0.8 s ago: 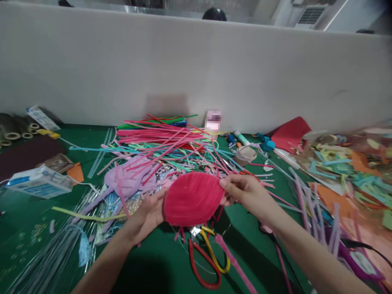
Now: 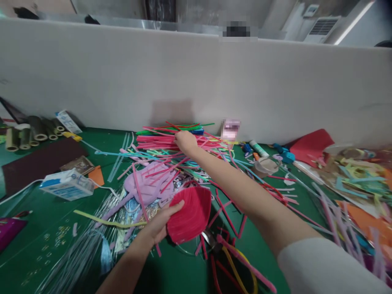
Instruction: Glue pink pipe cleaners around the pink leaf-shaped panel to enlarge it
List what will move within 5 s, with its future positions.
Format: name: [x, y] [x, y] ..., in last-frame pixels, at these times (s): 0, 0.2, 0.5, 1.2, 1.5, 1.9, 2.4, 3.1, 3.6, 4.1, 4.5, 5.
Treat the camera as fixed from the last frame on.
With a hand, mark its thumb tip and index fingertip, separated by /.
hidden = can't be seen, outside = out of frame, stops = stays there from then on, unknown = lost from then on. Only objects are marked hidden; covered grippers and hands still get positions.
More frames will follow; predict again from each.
pink leaf-shaped panel on wire hoop with handle: [189, 215] [188, 216] [189, 219] [197, 218] [199, 216] [200, 218] [202, 220] [201, 218] [202, 220] [203, 218] stops
pink pipe cleaner: hidden hidden [183, 119] [214, 223] [222, 244] [255, 254] [246, 210] [230, 224] [227, 247] [234, 251] [236, 252] [239, 252]
left hand: [185, 202]/[189, 200] [184, 201]/[187, 202] [182, 200]/[185, 198] [185, 195]/[191, 197] [190, 200]/[191, 189] [192, 204]/[195, 195] [192, 204]/[196, 199] [192, 206]/[192, 208] [183, 197]/[180, 208] [189, 205]/[188, 205] [190, 232]/[195, 199] [190, 231]/[197, 198]

